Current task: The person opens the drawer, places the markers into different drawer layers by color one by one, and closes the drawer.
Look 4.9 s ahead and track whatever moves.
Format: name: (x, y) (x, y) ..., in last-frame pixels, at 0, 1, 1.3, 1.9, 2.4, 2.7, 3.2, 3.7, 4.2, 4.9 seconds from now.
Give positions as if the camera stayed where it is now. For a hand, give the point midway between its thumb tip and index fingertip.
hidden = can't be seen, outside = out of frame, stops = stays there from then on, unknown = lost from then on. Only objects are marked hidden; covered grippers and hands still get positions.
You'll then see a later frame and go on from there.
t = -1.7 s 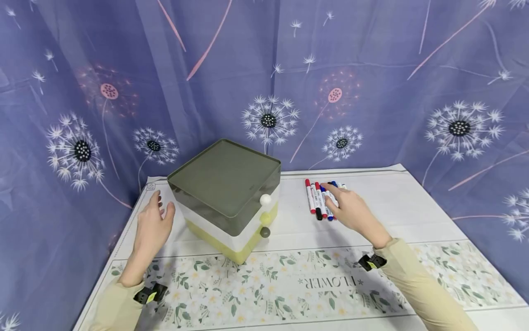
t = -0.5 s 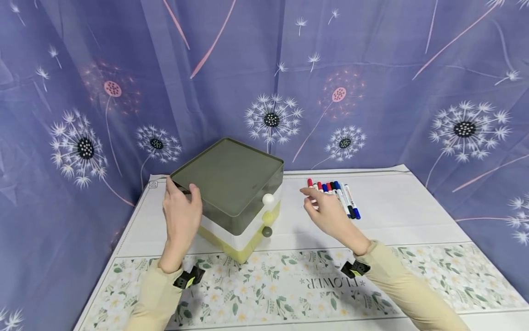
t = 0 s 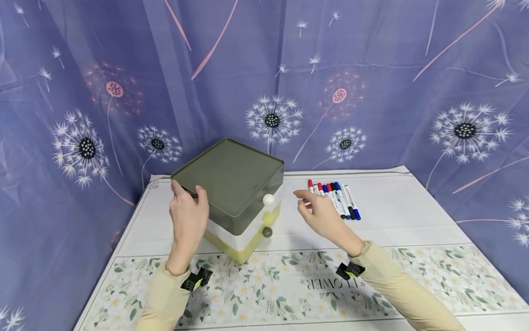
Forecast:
right hand: (298, 197) (274, 204) (270, 202) (268, 200) (269, 200) (271, 201) (274, 203) (278, 205) (280, 207) (286, 209)

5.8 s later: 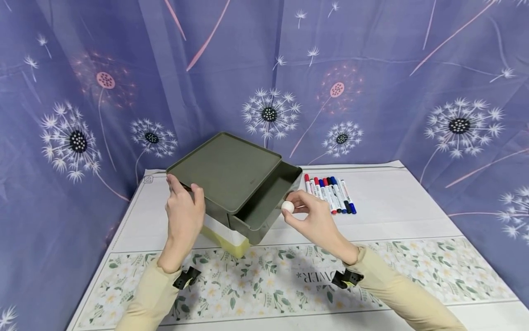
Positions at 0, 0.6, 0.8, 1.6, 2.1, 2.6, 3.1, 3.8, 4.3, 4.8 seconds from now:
right hand: (288, 207) (302, 191) (306, 190) (318, 192) (316, 196) (314, 200) (310, 201) (309, 202) (309, 206) (310, 207)

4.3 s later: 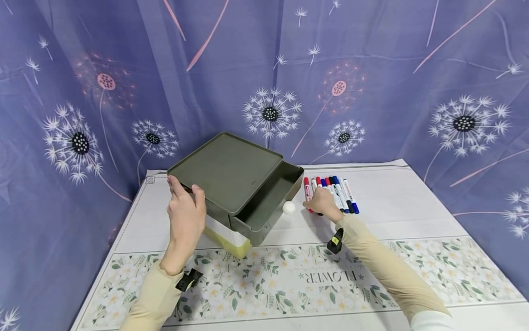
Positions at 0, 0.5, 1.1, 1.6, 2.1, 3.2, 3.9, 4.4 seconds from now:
red marker with red label: (308, 192) (308, 190) (307, 189) (310, 184) (310, 182) (307, 179) (310, 172) (310, 168)
right hand: (310, 206) (312, 207) (314, 205) (318, 202) (319, 201) (318, 197) (320, 190) (321, 186)

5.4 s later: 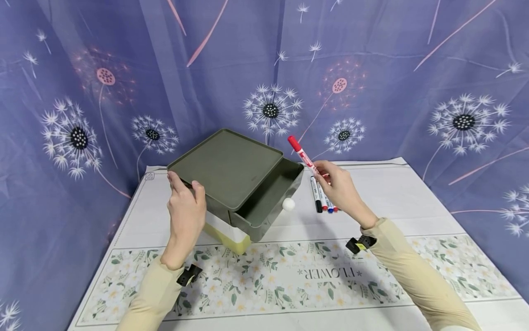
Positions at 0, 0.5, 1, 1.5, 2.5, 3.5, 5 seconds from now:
red marker with red label: (304, 157) (299, 159) (291, 173) (282, 186) (277, 200) (274, 209) (275, 210)
right hand: (315, 170) (317, 166) (316, 168) (309, 171) (297, 182) (293, 193) (316, 159)

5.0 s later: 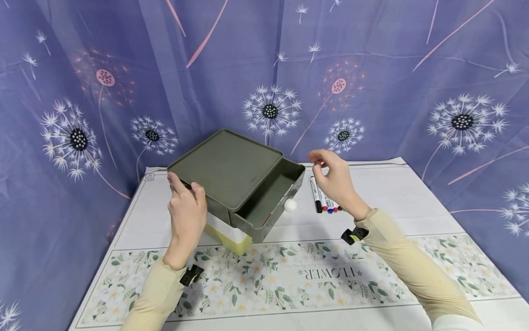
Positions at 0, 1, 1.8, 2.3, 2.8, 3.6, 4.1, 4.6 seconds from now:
white marker with red cap: (322, 200) (322, 200) (322, 200) (322, 200) (322, 200) (316, 187) (316, 190) (319, 185)
white marker with black cap: (316, 195) (316, 195) (316, 195) (316, 195) (316, 195) (311, 194) (305, 194) (304, 194)
right hand: (316, 159) (329, 163) (330, 176) (330, 182) (324, 193) (319, 197) stops

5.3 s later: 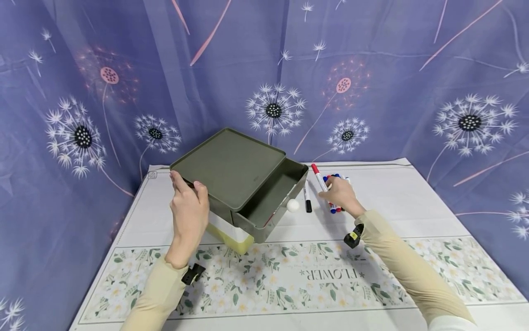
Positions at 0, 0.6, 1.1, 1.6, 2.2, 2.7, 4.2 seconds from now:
white marker with red cap: (321, 180) (320, 175) (319, 168) (320, 164) (319, 162) (318, 160) (287, 181)
right hand: (325, 192) (327, 187) (326, 181) (327, 178) (327, 175) (327, 172) (309, 168)

